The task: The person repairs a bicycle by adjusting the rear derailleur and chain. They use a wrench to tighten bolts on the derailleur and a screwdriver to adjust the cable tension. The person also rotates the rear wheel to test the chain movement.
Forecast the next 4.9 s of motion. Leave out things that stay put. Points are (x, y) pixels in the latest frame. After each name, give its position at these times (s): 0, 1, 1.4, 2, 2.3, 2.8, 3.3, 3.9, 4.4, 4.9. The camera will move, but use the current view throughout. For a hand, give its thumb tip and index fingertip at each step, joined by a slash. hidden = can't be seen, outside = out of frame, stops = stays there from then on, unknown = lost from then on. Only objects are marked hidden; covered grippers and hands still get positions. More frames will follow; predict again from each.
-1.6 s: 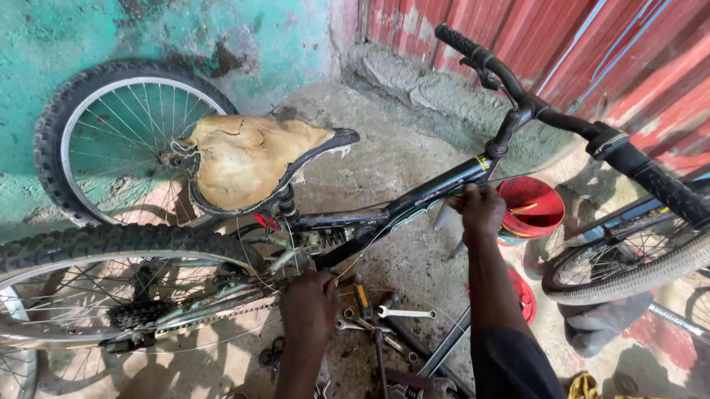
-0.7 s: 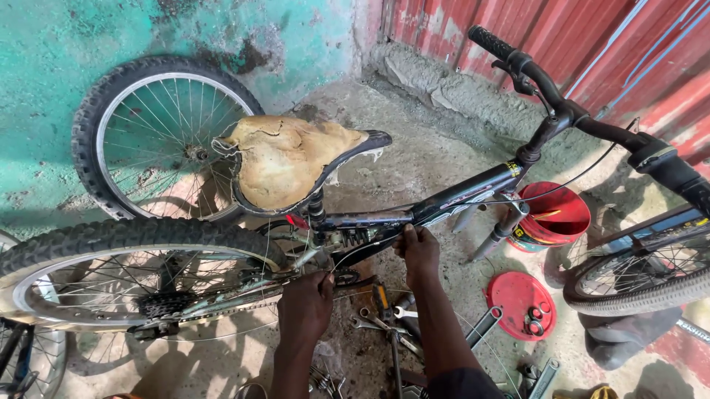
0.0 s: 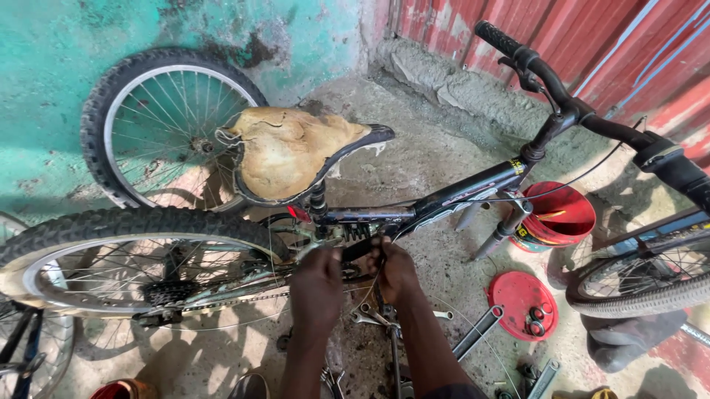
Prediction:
thin metal gear cable: (361, 246) (374, 263) (386, 267) (393, 232) (393, 230) (386, 232) (377, 230) (383, 237) (392, 236) (394, 232)
left hand: (334, 259)/(337, 256) (331, 276)/(322, 245) (448, 352)/(455, 348) (349, 242)/(352, 231) (352, 241)/(354, 229) (349, 238)/(352, 231) (319, 251)/(321, 254) outside (263, 252)/(239, 243) (343, 251)/(317, 237)
right hand: (391, 239)/(375, 243) (450, 213)/(400, 202) (628, 197)/(606, 160) (427, 239)/(415, 230) (427, 240)/(415, 233) (414, 241)/(402, 235) (413, 248)/(408, 244) (436, 276)/(434, 279) (444, 244)/(441, 248) (443, 245)/(440, 249)

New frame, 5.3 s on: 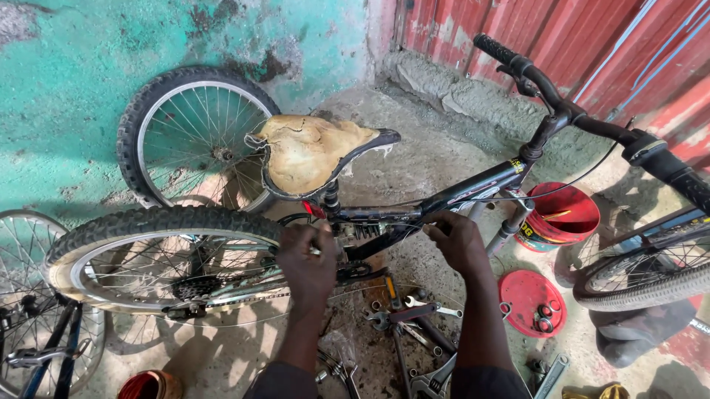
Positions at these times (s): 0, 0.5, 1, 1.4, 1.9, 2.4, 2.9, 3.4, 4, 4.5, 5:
thin metal gear cable: (383, 224) (340, 241) (340, 230) (351, 231) (372, 224) (368, 223) (361, 222) (361, 223) (368, 225) (365, 220) (353, 228)
left hand: (326, 225)/(326, 247) (20, 281)/(22, 302) (26, 304)/outside (345, 242)/(340, 241) (330, 227)/(335, 234) (343, 229)/(335, 230) (324, 224)/(335, 242) (323, 221)/(336, 246) (325, 223)/(329, 248) (325, 232)/(338, 240) (312, 231)/(311, 250)
right hand: (428, 231)/(427, 222) (378, 248)/(375, 267) (339, 231)/(329, 235) (321, 249)/(316, 261) (422, 216)/(410, 225) (391, 231)/(387, 238) (400, 233)/(393, 236) (398, 224)/(395, 230) (422, 215)/(418, 219) (410, 221)/(408, 224) (412, 223)/(409, 227)

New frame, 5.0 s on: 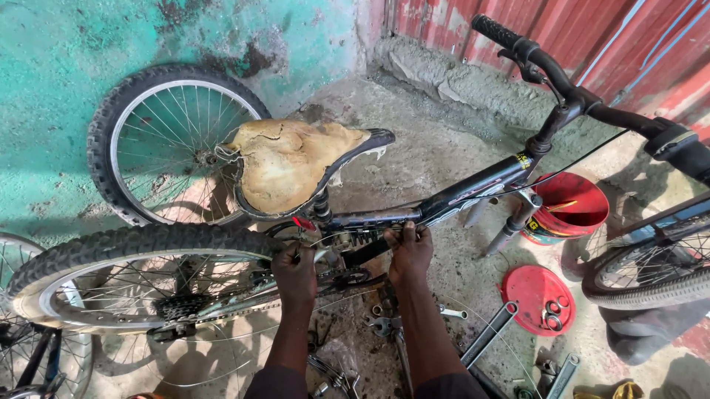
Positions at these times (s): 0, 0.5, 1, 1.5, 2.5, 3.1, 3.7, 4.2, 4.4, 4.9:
thin metal gear cable: (349, 233) (345, 230) (339, 233) (350, 239) (335, 237) (335, 241) (340, 240) (340, 235) (339, 236) (333, 240)
left hand: (304, 240)/(303, 263) (299, 246)/(297, 265) (291, 243)/(291, 264) (298, 248)/(298, 260) (294, 255)/(294, 266) (296, 258)/(296, 266) (296, 258)/(296, 271) (298, 253)/(300, 260) (301, 251)/(305, 250) (293, 252)/(293, 265)
right hand: (413, 223)/(410, 228) (407, 225)/(403, 228) (388, 235)/(377, 235) (480, 230)/(474, 231) (638, 112)/(627, 128) (642, 112)/(629, 118) (666, 143)/(676, 103) (593, 98)/(575, 108) (600, 94)/(580, 105) (583, 91)/(565, 107)

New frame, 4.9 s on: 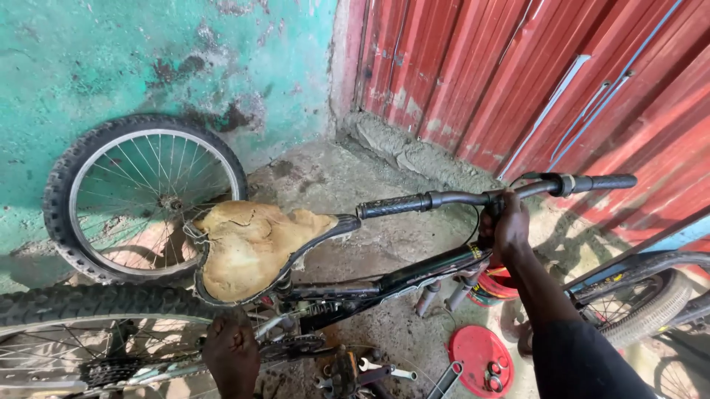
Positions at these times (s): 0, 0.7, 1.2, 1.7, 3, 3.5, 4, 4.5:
thin metal gear cable: (286, 313) (284, 313) (287, 313) (290, 315) (288, 319) (272, 320) outside (248, 383)
left hand: (242, 326)/(241, 340) (242, 323)/(243, 335) (245, 330)/(241, 346) (246, 332)/(243, 345) (233, 325)/(235, 357) (229, 320)/(238, 329) outside (233, 389)/(233, 380)
right hand: (509, 192)/(496, 203) (519, 191)/(504, 208) (517, 192)/(502, 203) (512, 188)/(486, 207) (504, 209)/(516, 218) (359, 352)/(356, 350) outside outside/(266, 380)

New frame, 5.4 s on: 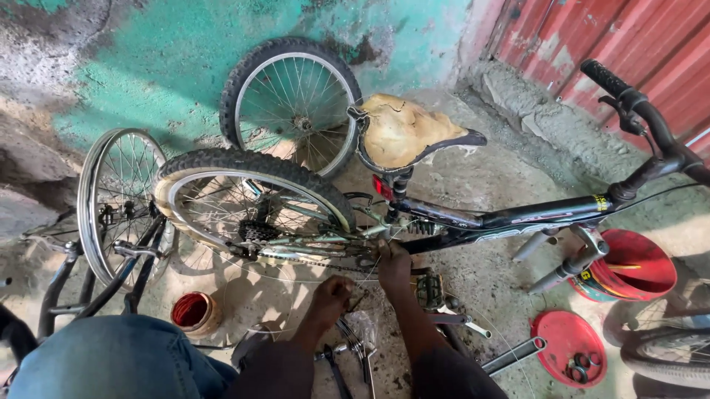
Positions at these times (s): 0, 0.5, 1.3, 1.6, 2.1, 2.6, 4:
thin metal gear cable: (361, 282) (355, 251) (357, 247) (356, 246) (354, 243) (351, 242) (356, 259)
left hand: (349, 291)/(351, 290) (338, 253)/(341, 235) (340, 249)/(343, 235) (340, 250)/(343, 235) (343, 250)/(344, 234) (346, 247)/(341, 235) (340, 241)/(337, 233)
right hand: (382, 242)/(375, 257) (365, 244)/(361, 238) (359, 243)/(354, 238) (357, 242)/(354, 236) (358, 242)/(354, 238) (357, 238)/(351, 235) (399, 232)/(411, 212)

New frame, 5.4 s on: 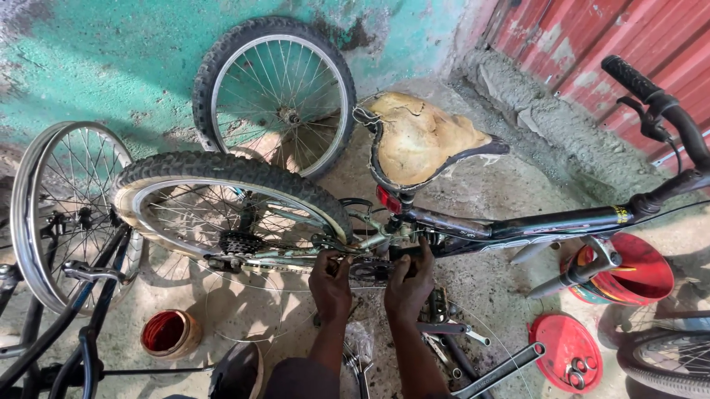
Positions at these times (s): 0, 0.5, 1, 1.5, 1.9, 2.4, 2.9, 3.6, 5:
thin metal gear cable: (361, 286) (363, 286) (366, 286) (353, 276) (350, 275) (350, 273) (328, 284) (311, 294) (314, 292)
left hand: (344, 256)/(341, 255) (346, 260)/(341, 253) (354, 271)/(341, 255) (348, 278)/(342, 253) (347, 280)/(346, 256) (351, 291)/(345, 256) (297, 289)/(296, 275) (242, 290)/(221, 269) (252, 279)/(229, 272)
right hand: (413, 259)/(428, 239) (403, 257)/(422, 235) (405, 258)/(426, 232) (365, 270)/(361, 258) (359, 271)/(357, 257) (357, 271)/(356, 264) (358, 264)/(364, 259) (362, 265)/(360, 264) (358, 270)/(354, 254)

